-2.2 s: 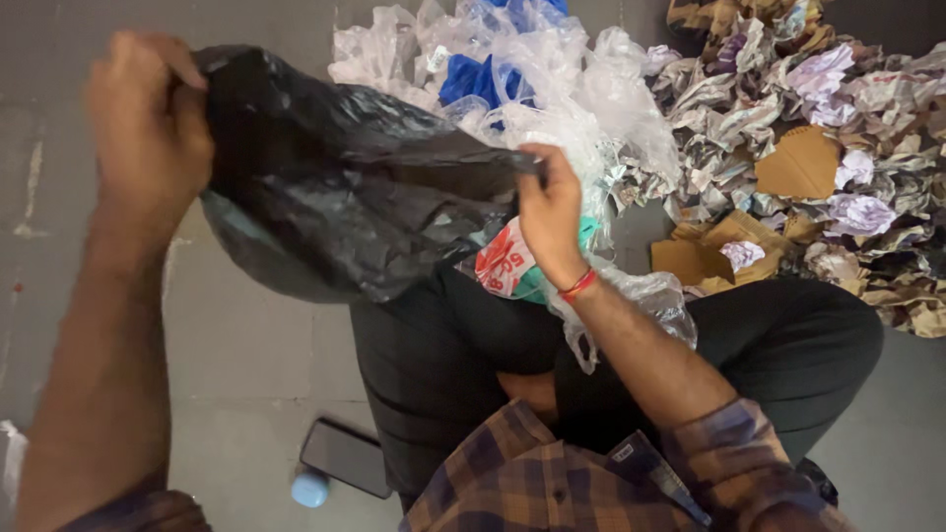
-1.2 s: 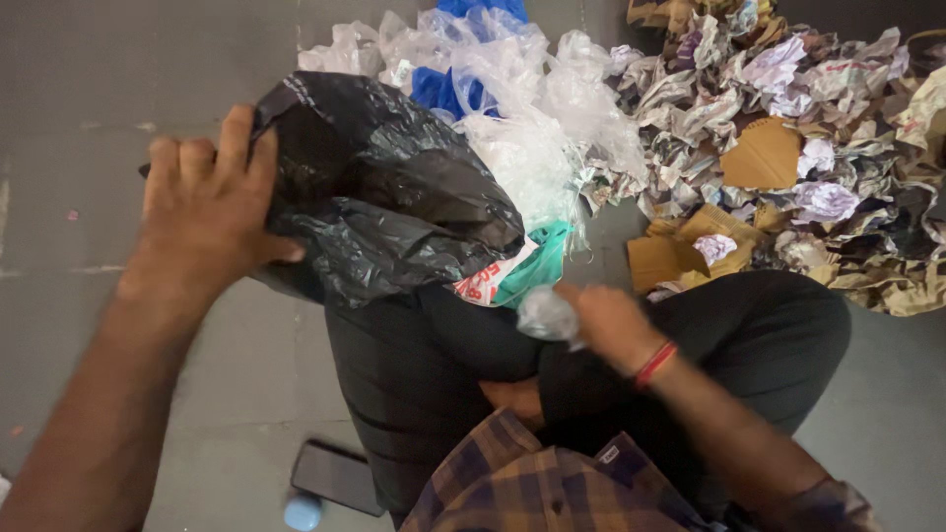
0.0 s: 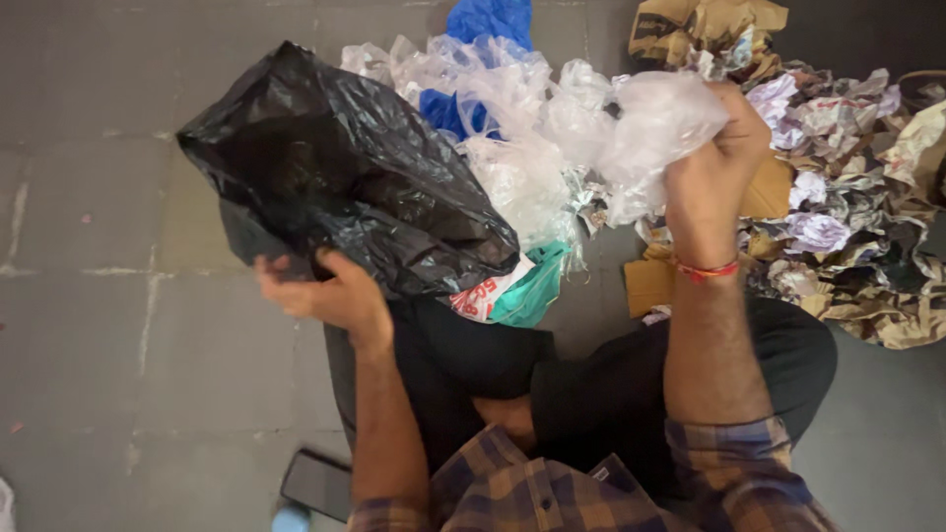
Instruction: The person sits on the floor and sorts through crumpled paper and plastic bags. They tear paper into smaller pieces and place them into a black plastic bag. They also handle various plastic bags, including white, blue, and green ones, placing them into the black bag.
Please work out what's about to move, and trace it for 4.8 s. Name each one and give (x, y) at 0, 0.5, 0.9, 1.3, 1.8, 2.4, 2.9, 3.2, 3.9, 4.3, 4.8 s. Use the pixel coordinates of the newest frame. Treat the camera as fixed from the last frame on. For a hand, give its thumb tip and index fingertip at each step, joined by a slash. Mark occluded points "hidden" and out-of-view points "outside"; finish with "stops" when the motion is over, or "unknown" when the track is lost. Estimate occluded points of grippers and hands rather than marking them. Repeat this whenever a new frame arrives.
black plastic bag: (343, 177) (358, 181) (360, 179) (358, 181) (361, 182) (363, 195) (359, 193) (355, 197) (354, 200) stops
clear plastic bag: (659, 130) (664, 109) (492, 112) (390, 177) (362, 244) (312, 208) stops
translucent white plastic bag: (596, 124) (596, 124) (596, 124) (596, 124) (596, 124) (596, 124) (596, 124) (596, 124) (579, 118) (648, 46) (569, 128)
left hand: (325, 253)/(258, 258) (385, 241)/(326, 237) (372, 228)/(351, 239) (338, 245)/(338, 247) (312, 250)/(290, 251) (278, 273)/(277, 277) (290, 274)/(255, 267) (302, 277)/(225, 280) (307, 283)/(233, 279) (308, 284)/(237, 278) (311, 285)/(240, 275)
right hand: (677, 98)/(669, 90) (683, 132)/(749, 74) (523, 188)/(513, 145) (394, 249)/(386, 191) (389, 234)/(374, 227) (548, 165)/(543, 143) (543, 193)/(546, 177) (502, 222)/(537, 163) (590, 145)/(592, 102) (701, 65)/(679, 42) (613, 131)/(636, 93)

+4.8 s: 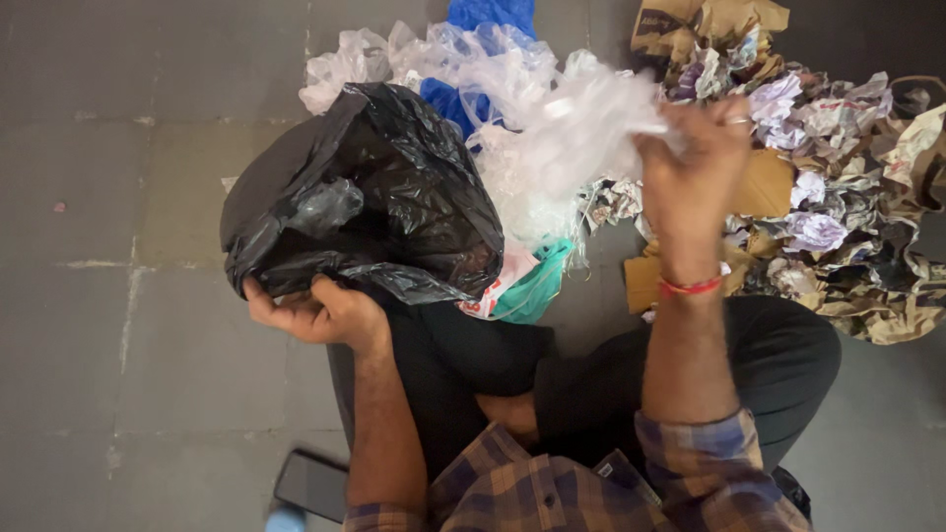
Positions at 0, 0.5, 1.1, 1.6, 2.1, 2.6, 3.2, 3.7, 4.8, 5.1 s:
black plastic bag: (367, 199) (363, 200) (348, 198) (326, 171) (332, 188) (337, 186) (344, 194) (343, 207) (347, 171) (347, 171)
translucent white plastic bag: (588, 126) (689, 74) (441, 165) (329, 192) (343, 206) stops
crumpled clear plastic bag: (576, 88) (576, 88) (576, 88) (576, 88) (576, 88) (580, 78) (636, 24) (740, 99) (604, 144) (766, 122)
small clear plastic bag: hidden hidden hidden hidden hidden hidden hidden (593, 152) (508, 147) (489, 137)
left hand: (318, 283)/(244, 273) (319, 281)/(248, 272) (320, 280)/(250, 268) (330, 290)/(260, 266) (314, 276)/(253, 280) (307, 280)/(247, 281) (309, 273)/(252, 274) (312, 279)/(254, 277) (534, 197)/(542, 155) (489, 165)/(492, 140)
right hand: (636, 131)/(665, 93) (696, 117)/(707, 86) (461, 181)/(448, 162) (339, 233)/(324, 218) (425, 111)/(420, 89) (595, 124)/(576, 109) (632, 25)/outside (758, 93)/(779, 39) (626, 151)/(611, 123) (783, 139)/(767, 101)

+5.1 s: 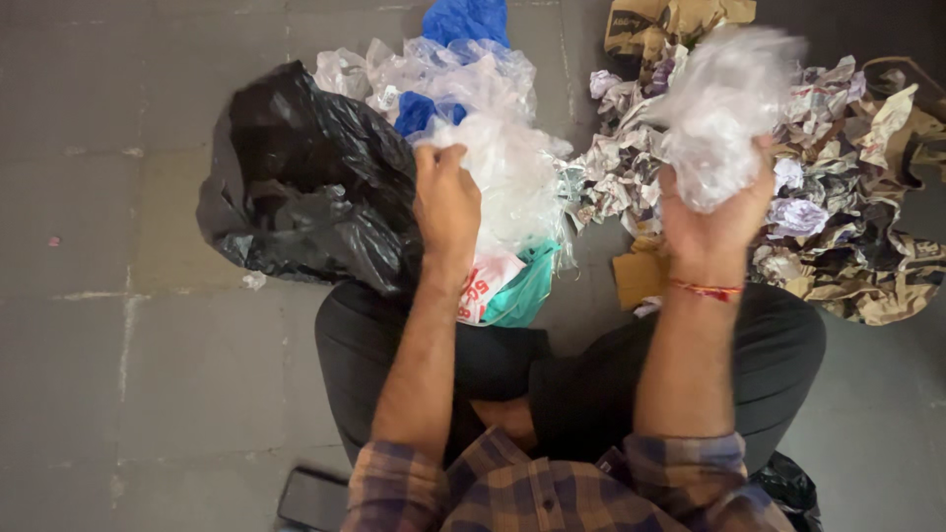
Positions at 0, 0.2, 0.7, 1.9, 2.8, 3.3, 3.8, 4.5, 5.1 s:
black plastic bag: (307, 183) (307, 183) (307, 183) (312, 175) (263, 191) (251, 192) (192, 184) (214, 187) (306, 197)
crumpled clear plastic bag: (721, 115) (731, 129) (671, 132) (599, 159) (489, 163) (483, 168) (288, 220) (321, 227) (321, 227)
small clear plastic bag: (470, 145) (488, 160) (455, 190) (455, 190) (455, 190) (455, 190) (455, 190) (447, 195) (558, 162)
left hand: (464, 170)/(465, 146) (473, 182)/(456, 126) (378, 182)/(314, 168) (387, 124)/(355, 134) (229, 240)/(243, 228) (231, 250)/(248, 242) (245, 255)/(242, 231) (233, 254)/(237, 232) (259, 246)/(264, 223)
right hand: (738, 131)/(722, 96) (707, 144)/(740, 103) (655, 169)/(699, 117) (595, 173)/(601, 143) (515, 186)/(492, 161) (486, 184)/(485, 145) (317, 230)/(295, 209) (429, 199)/(412, 184) (577, 186)/(569, 184)

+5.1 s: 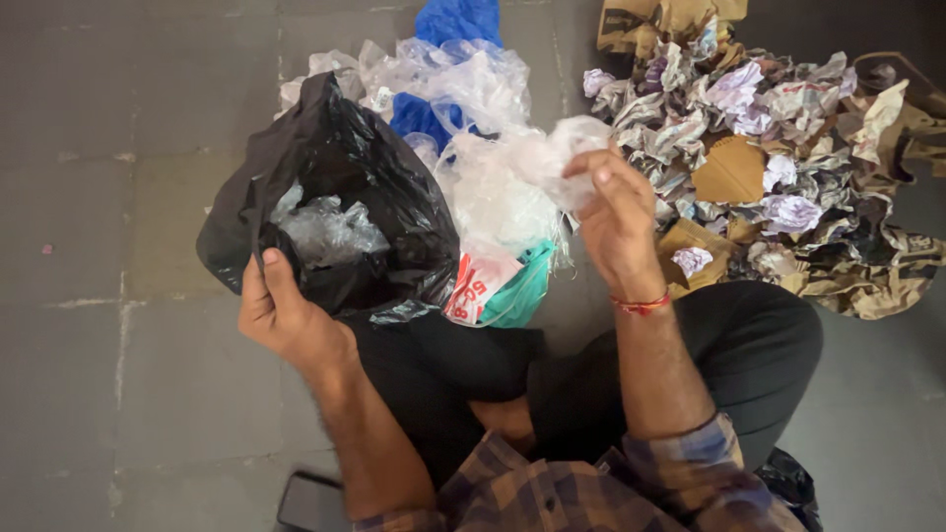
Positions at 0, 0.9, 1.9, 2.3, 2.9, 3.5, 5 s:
black plastic bag: (333, 207) (331, 207) (330, 205) (329, 204) (322, 210) (311, 203) (314, 206)
small clear plastic bag: (562, 160) (610, 188) (644, 145) (640, 135) (317, 222) (344, 200) (326, 203)
white plastic strap: (455, 130) (455, 130) (455, 130) (455, 130) (455, 130) (455, 130) (531, 180)
left hand: (271, 254)/(275, 230) (276, 254)/(278, 230) (273, 254)/(278, 230) (271, 254)/(276, 231) (274, 259)/(274, 235) (281, 263)/(280, 239) (236, 260)/(244, 237)
right hand: (588, 184)/(580, 183) (624, 175)/(632, 155) (638, 163)/(665, 119) (631, 150)/(644, 113) (385, 213)/(357, 200) (350, 243)/(327, 216) (653, 139)/(645, 111)

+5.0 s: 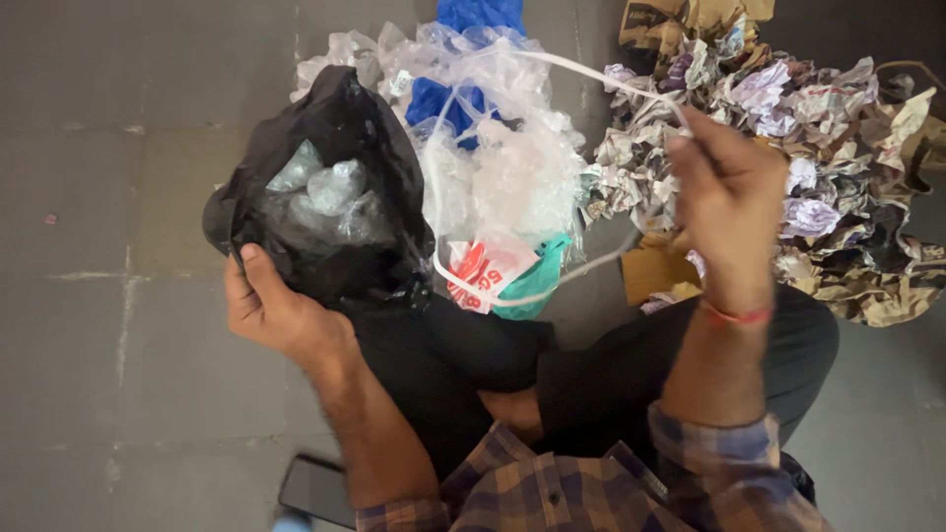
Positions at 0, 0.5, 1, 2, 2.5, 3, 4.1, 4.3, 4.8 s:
black plastic bag: (328, 195) (351, 187) (351, 187) (351, 187) (351, 187) (351, 187) (338, 192) (353, 188) (343, 205)
white plastic strap: (554, 177) (618, 194) (665, 201) (603, 218) (623, 195) (509, 180) (631, 155) (656, 141) (362, 220)
left hand: (248, 248)/(257, 225) (410, 280)/(345, 211) (514, 174)/(482, 132) (609, 246)/(570, 235) (562, 198)/(523, 230) (383, 130)/(439, 159) (351, 102)/(331, 92) (312, 131)/(317, 119) (230, 205)/(244, 200)
right hand: (685, 140)/(678, 110) (834, 131)/(839, 93) (814, 141)/(826, 96) (600, 236)/(617, 161) (584, 215)/(639, 130) (528, 265)/(541, 189) (678, 166)/(661, 150) (692, 168)/(679, 132) (417, 241)/(398, 183)

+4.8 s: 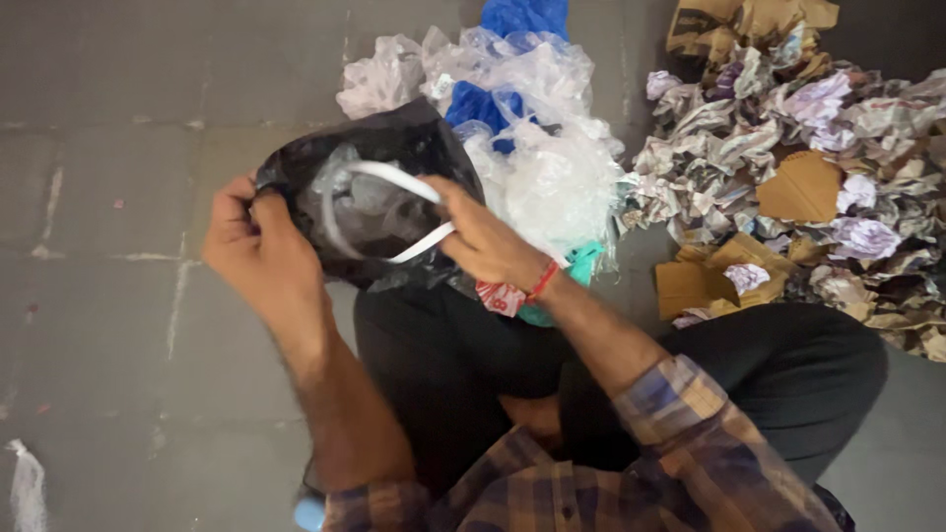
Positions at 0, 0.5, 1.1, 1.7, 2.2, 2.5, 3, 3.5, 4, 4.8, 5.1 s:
black plastic bag: (370, 195) (326, 164) (343, 178) (346, 181) (339, 193) (343, 186) (343, 186) (343, 186) (343, 186) (327, 194) (324, 200)
white plastic strap: (387, 210) (411, 220) (403, 203) (392, 179) (392, 179) (392, 179) (392, 179) (392, 179) (392, 179) hidden hidden
red and white plastic wrapper: (503, 294) (503, 294) (503, 294) (482, 276) (543, 230) (612, 200) (538, 170) (581, 188) (458, 160) (258, 223) (258, 223)
left hand: (267, 190)/(280, 186) (294, 221)/(301, 210) (164, 261)/(151, 245) (320, 266)/(222, 208) (314, 268)/(221, 225) (483, 238)/(414, 183) (516, 183)/(529, 158) (569, 219)/(566, 159) (418, 163)/(388, 148) (324, 184)/(259, 144) (400, 166)/(355, 131)
right hand: (440, 234)/(425, 177) (340, 244)/(335, 209) (417, 182)/(426, 146) (487, 277)/(461, 259) (555, 211)/(550, 178) (622, 183)/(642, 143) (617, 213)/(654, 136) (609, 199)/(604, 165) (508, 177)/(515, 149) (417, 213)/(403, 193) (505, 207)/(559, 136)

